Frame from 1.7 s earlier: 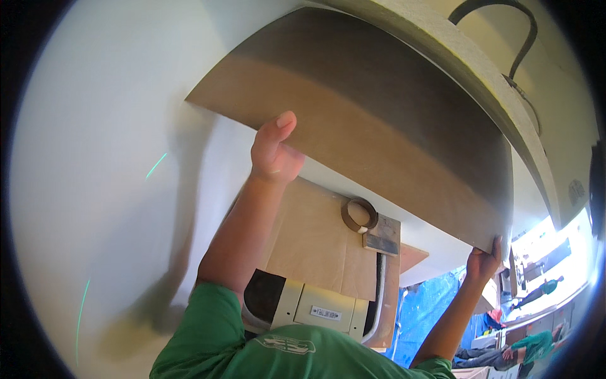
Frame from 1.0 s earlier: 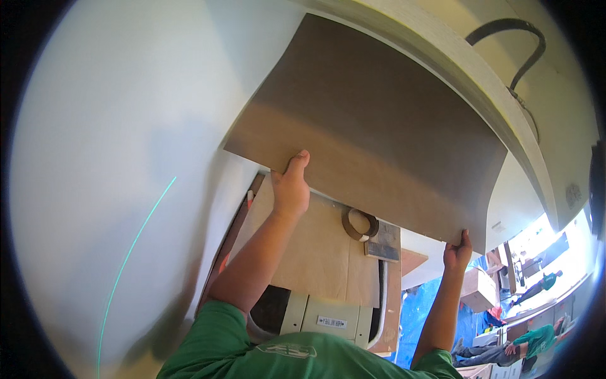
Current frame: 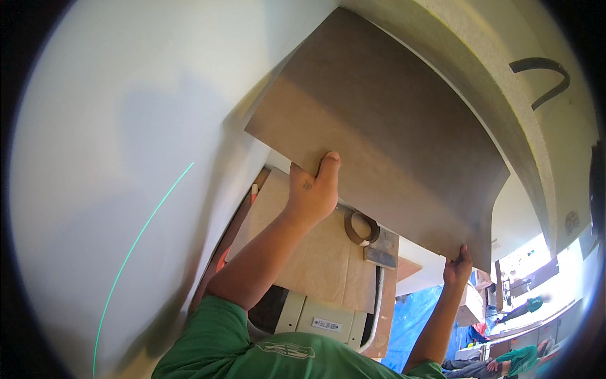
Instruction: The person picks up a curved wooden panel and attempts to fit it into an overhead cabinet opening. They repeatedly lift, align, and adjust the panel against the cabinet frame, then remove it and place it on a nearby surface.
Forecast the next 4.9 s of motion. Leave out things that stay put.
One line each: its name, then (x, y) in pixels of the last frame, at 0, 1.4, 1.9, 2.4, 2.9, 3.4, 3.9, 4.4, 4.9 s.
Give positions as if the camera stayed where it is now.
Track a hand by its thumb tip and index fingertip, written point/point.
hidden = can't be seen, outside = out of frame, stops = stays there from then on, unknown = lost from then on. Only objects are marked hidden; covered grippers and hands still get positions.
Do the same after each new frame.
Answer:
brown flexible laminate panel: (398, 135) (414, 113) (431, 98) (455, 119) (461, 118) (466, 118) (468, 116) (471, 120) (457, 130)
left hand: (332, 156)/(331, 172) (366, 113)/(360, 130) (393, 94)/(389, 81) (413, 73)/(402, 44) (419, 58)/(360, 0) (416, 34)/outside (421, 24)/outside (428, 27)/outside (411, 39)/(402, 23)
right hand: (465, 247)/(463, 241) (486, 256)/(484, 250) (493, 256)/(490, 250) (500, 255)/(496, 248) (502, 252)/(498, 247) (512, 250)/(506, 245) (518, 249)/(513, 243) (519, 248)/(513, 242) (513, 252)/(513, 244)

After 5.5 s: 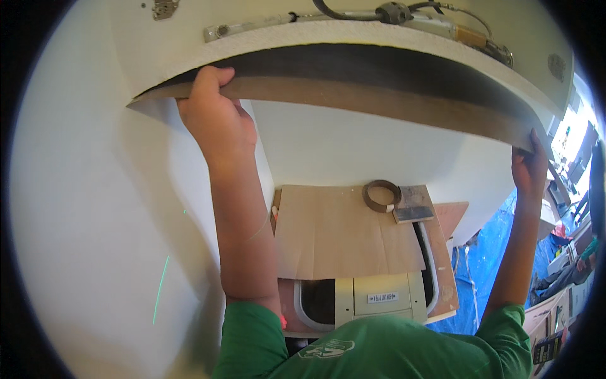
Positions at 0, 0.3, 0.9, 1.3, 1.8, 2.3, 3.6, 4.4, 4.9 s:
brown flexible laminate panel: (360, 81) (358, 77) (350, 59) (346, 54) (333, 41) (335, 42) (343, 31) (321, 19) (318, 20)
left hand: (219, 72)/(216, 68) (212, 68)/(208, 63) (197, 74)/(202, 55) (197, 69)/(198, 51) (146, 115)/(180, 56) (166, 88)/(185, 59) (231, 47)/(236, 35) (249, 41)/(244, 34) (228, 46)/(240, 33)
right hand: (533, 135)/(526, 127) (535, 134)/(528, 124) (537, 128)/(525, 115) (539, 125)/(529, 111) (544, 125)/(533, 105) (544, 124)/(532, 105) (545, 127)/(534, 108) (545, 129)/(526, 102) (543, 130)/(523, 98)

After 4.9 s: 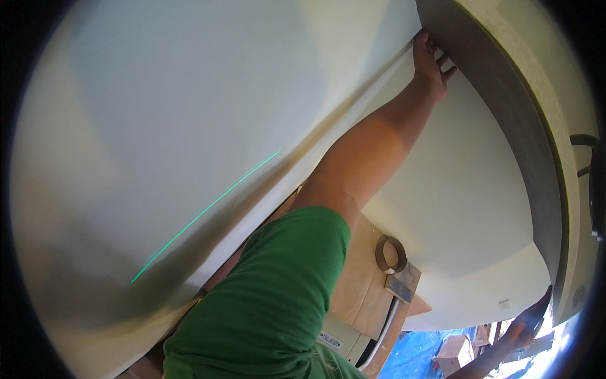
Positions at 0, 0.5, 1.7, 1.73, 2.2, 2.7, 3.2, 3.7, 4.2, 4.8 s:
brown flexible laminate panel: (513, 112) (518, 116) (510, 144) (511, 147) (512, 183) (528, 227) (548, 271) (555, 284) (555, 300) (558, 239)
left hand: (425, 35)/(435, 34) (415, 14)/(439, 24) (466, 44)/(475, 49) (467, 45)/(476, 50) (501, 84)/(507, 87) (539, 186)/(538, 183) (551, 254)/(554, 236) (539, 265)/(536, 243) (556, 277)/(566, 281) (563, 267)/(578, 260)
right hand: (540, 324)/(550, 294) (541, 324)/(548, 293) (536, 323)/(541, 306) (536, 323)/(541, 306) (539, 321)/(545, 307) (539, 314)/(543, 301) (545, 315)/(549, 301) (548, 326)/(559, 308) (545, 329)/(559, 297) (423, 335)/(419, 327)

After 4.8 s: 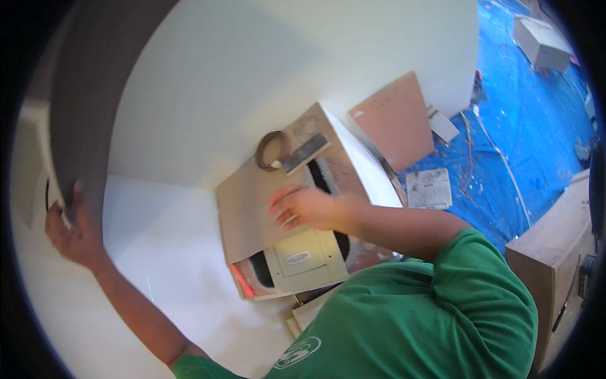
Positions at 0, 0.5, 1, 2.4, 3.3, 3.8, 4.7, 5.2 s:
brown flexible laminate panel: (95, 81) (88, 111) (79, 123) (65, 128) (81, 130) (118, 62) (122, 84) (129, 74)
left hand: (78, 185)/(63, 193) (80, 184)/(39, 201) (81, 184)/(46, 199) (70, 229)/(53, 236) (76, 240)/(62, 245) unknown
right hand: (278, 205)/(272, 201) (314, 210)/(307, 211) (268, 194)/(271, 198) (122, 121)/(118, 117) (124, 88)/(129, 74) (143, 67)/(142, 62) (159, 40)/(155, 39) (161, 36)/(156, 35)

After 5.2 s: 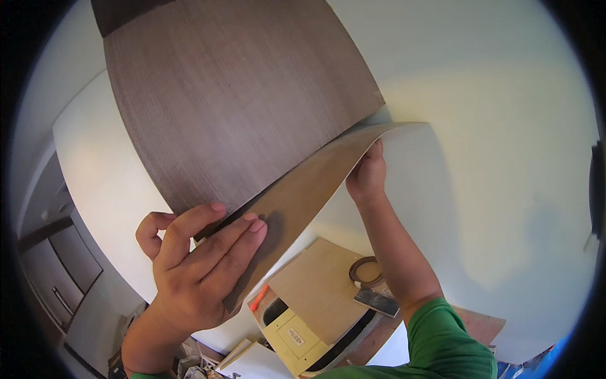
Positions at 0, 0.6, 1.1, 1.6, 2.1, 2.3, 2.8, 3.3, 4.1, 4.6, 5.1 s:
brown flexible laminate panel: (298, 194) (302, 176) (306, 191) (293, 200) (307, 219) (307, 225) (316, 211) (292, 151) (307, 222) (320, 222) (306, 199)
left hand: (246, 252)/(245, 228) (237, 246)/(234, 215) (251, 260)/(251, 239) (244, 262)/(246, 230) (268, 292)/(275, 279) (265, 301)/(271, 290) (240, 277)/(243, 254) (195, 250)/(184, 233) (252, 297)/(262, 289) (290, 295)/(297, 296) (241, 295)/(246, 268)
right hand: (362, 141)/(364, 126) (358, 141)/(361, 123) (395, 138)/(415, 114) (408, 150)/(406, 143) (405, 185)/(405, 173) (409, 199)/(408, 185) (409, 171)/(416, 152) (355, 153)/(367, 132) (346, 166)/(352, 146) (358, 168)/(360, 150) (338, 153)/(339, 140)

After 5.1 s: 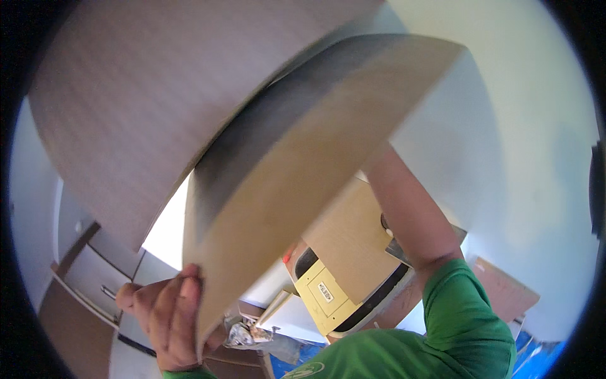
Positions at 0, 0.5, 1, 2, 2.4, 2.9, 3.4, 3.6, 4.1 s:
brown flexible laminate panel: (289, 147) (266, 93) (255, 85) (303, 123) (291, 116) (260, 79) (206, 87) (191, 101) (186, 138)
left hand: (204, 296)/(190, 274) (139, 280)/(123, 259) (130, 278)/(123, 256) (238, 279)/(233, 272) (217, 273)/(213, 260) (167, 272)/(155, 240) (136, 277)/(94, 257) (140, 271)/(104, 242) (150, 278)/(122, 227)
right hand: (344, 71)/(347, 55) (324, 41)/(342, 26) (329, 31)/(347, 22) (369, 45)/(351, 40) (357, 23)/(359, 18) (350, 18)/(366, 11) (343, 171)/(345, 144) (349, 192)/(343, 173) (347, 195)/(337, 187)

